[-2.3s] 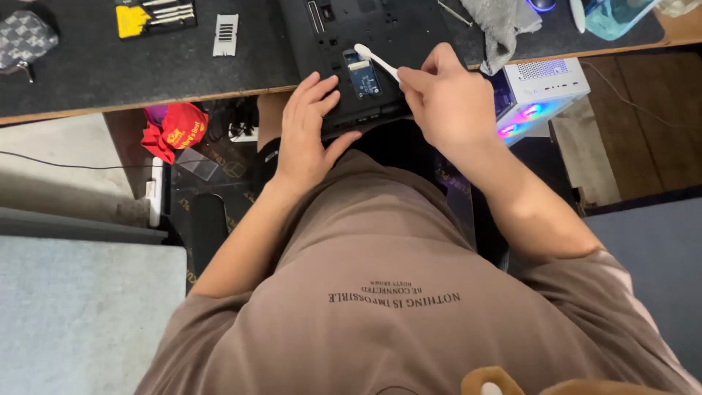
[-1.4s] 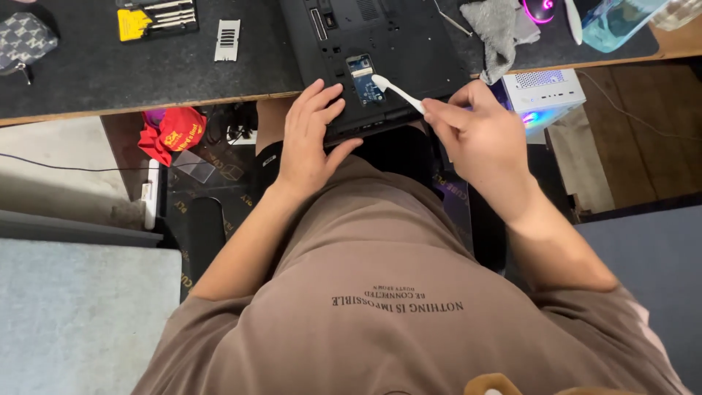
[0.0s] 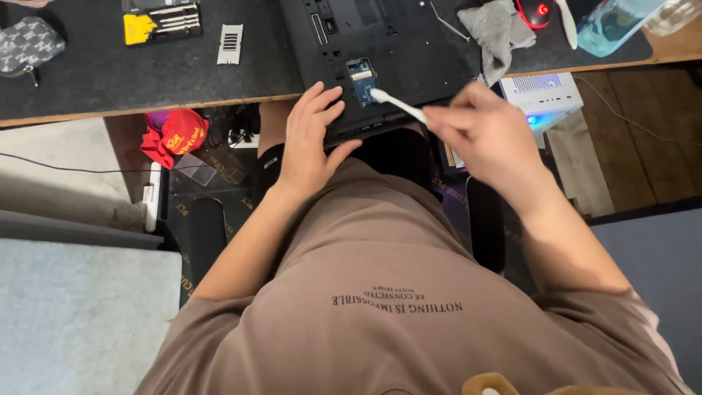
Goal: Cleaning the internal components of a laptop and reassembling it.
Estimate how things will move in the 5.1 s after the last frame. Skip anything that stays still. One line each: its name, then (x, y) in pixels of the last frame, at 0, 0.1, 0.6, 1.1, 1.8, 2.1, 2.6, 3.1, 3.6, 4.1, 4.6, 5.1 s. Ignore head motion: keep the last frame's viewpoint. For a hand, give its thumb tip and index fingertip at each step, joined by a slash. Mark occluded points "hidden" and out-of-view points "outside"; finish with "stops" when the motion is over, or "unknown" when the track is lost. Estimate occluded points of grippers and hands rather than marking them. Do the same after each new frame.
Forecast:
white toothbrush with pink suction base: (433, 122) (428, 120) (412, 101) (413, 129) (397, 141) (388, 122) (409, 98) (399, 92) (453, 96) (453, 118) (444, 117) (427, 117)
left hand: (362, 141)/(344, 102) (364, 143)/(345, 104) (364, 141)/(345, 101) (357, 142)/(340, 105) (358, 145)/(341, 109) (359, 143)/(342, 106) (360, 146)/(342, 110) (360, 145)/(344, 108) (357, 146)/(342, 108) (347, 145)/(335, 108) stops
right hand: (437, 126)/(428, 120) (430, 125)/(417, 120) (413, 104)/(399, 95) (415, 134)/(405, 122) (401, 146)/(393, 130) (393, 129)/(387, 116) (410, 96)/(409, 94) (402, 87)/(404, 85) (466, 122)/(449, 88) (451, 194)/(465, 120) (440, 137)/(432, 135) (420, 124)/(426, 115)

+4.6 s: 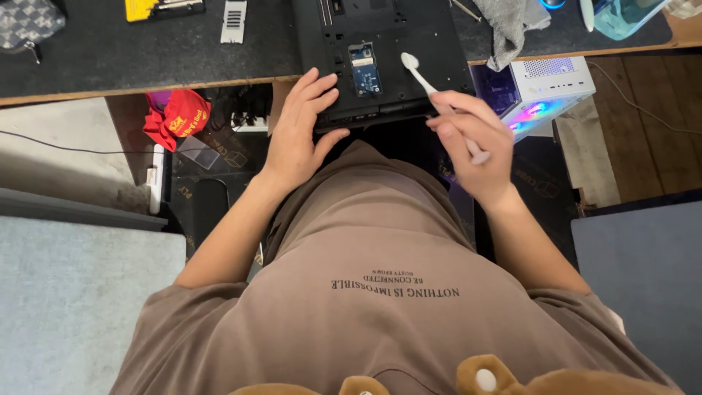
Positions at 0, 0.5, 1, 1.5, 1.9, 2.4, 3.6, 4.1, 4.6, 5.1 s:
white toothbrush with pink suction base: (443, 106) (426, 106) (422, 127) (416, 87) (388, 95) (398, 86) (386, 102) (407, 115) (407, 113) (401, 93)
left hand: (347, 131)/(336, 95) (345, 130)/(334, 93) (348, 131)/(337, 94) (351, 138)/(341, 100) (352, 142)/(342, 105) (353, 143)/(342, 107) (357, 144)/(344, 106) (355, 140)/(341, 102) (348, 138)/(337, 103) (349, 133)/(337, 97)
right hand: (439, 127)/(431, 125) (419, 113)/(424, 104) (419, 136)/(421, 131) (402, 101)/(402, 80) (385, 104)/(377, 83) (393, 95)/(386, 75) (384, 104)/(372, 86) (408, 117)/(390, 103) (406, 124)/(396, 107) (398, 102)/(389, 86)

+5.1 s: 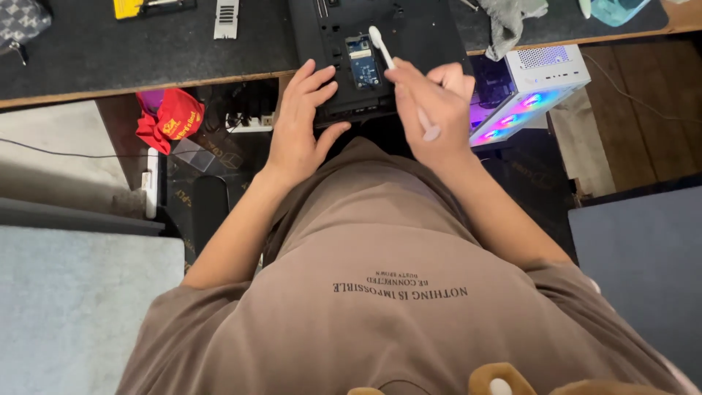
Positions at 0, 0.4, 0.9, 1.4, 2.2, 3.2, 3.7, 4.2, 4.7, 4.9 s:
white toothbrush with pink suction base: (400, 82) (411, 91) (423, 128) (411, 106) (375, 113) (378, 104) (379, 112) (375, 100) (388, 124) (370, 102)
right hand: (398, 91)/(388, 74) (408, 104)/(397, 86) (423, 145)/(411, 126) (410, 110)/(395, 95) (369, 120)/(358, 107) (374, 106)/(363, 91) (369, 121)/(363, 102) (365, 107)/(357, 90) (383, 131)/(369, 116) (363, 106)/(353, 93)

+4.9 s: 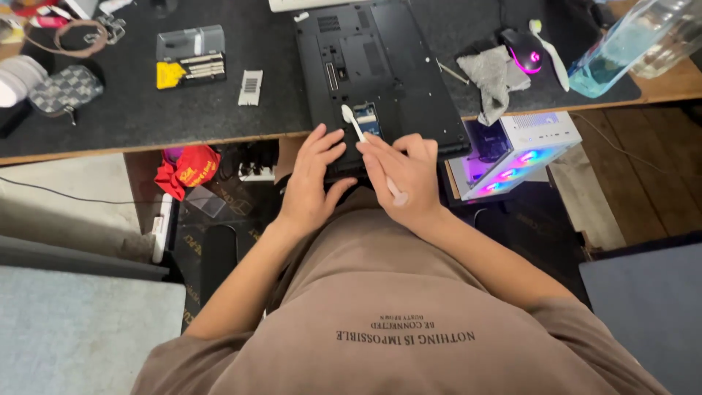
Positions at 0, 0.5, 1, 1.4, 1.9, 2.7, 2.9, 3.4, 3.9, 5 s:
white toothbrush with pink suction base: (371, 154) (391, 170) (382, 139) (368, 146) (404, 134) (166, 75) (168, 90) (163, 98) stops
gray cleaning cloth: (491, 76) (491, 76) (491, 76) (491, 76) (491, 76) (491, 76) (489, 81) (474, 77) (369, 99) (376, 130)
left hand: (356, 178)/(345, 144) (356, 179)/(346, 144) (356, 179)/(344, 144) (356, 181)/(343, 145) (357, 187)/(344, 139) (163, 88)/(162, 63) (167, 94)/(158, 73) (259, 122)/(242, 93) (360, 174)/(324, 121) (362, 173)/(322, 120)
right hand: (367, 154)/(358, 143) (387, 169)/(376, 158) (371, 135)/(367, 124) (357, 146)/(352, 137) (372, 163)/(396, 138) (489, 88)/(499, 66) (484, 87)/(501, 56) (490, 65)/(494, 47) (355, 101)/(346, 82) (371, 114)/(373, 108)

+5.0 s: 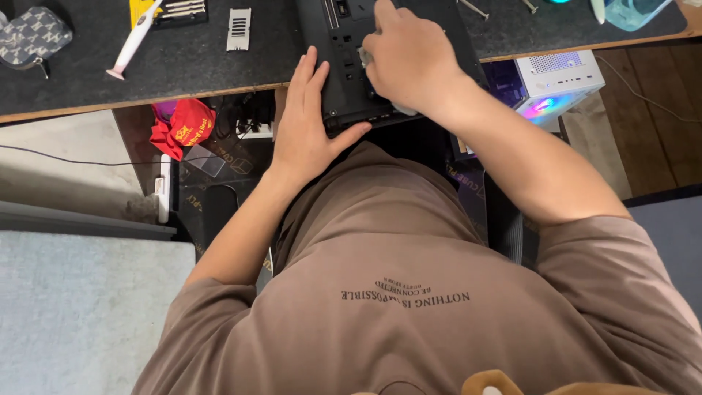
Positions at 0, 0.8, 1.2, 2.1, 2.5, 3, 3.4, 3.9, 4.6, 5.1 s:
gray cleaning cloth: (386, 72) (388, 86) (409, 42) (373, 43) (383, 79) (324, 52) (390, 10) (387, 18) (347, 72) (388, 59)
left hand: (366, 126)/(322, 64) (363, 127)/(322, 66) (363, 130)/(323, 69) (359, 127)/(312, 63) (361, 126)/(315, 61) (359, 128)/(296, 54) (361, 128)/(299, 49) stops
right hand: (377, 58)/(380, 51) (372, 72)/(361, 64) (402, 21)/(398, 7) (376, 49)/(360, 36) (371, 58)/(364, 49) (322, 54)/(312, 40) (395, 4)/outside (406, 32)/(378, 7) (356, 86)/(332, 70) (387, 75)/(377, 71)

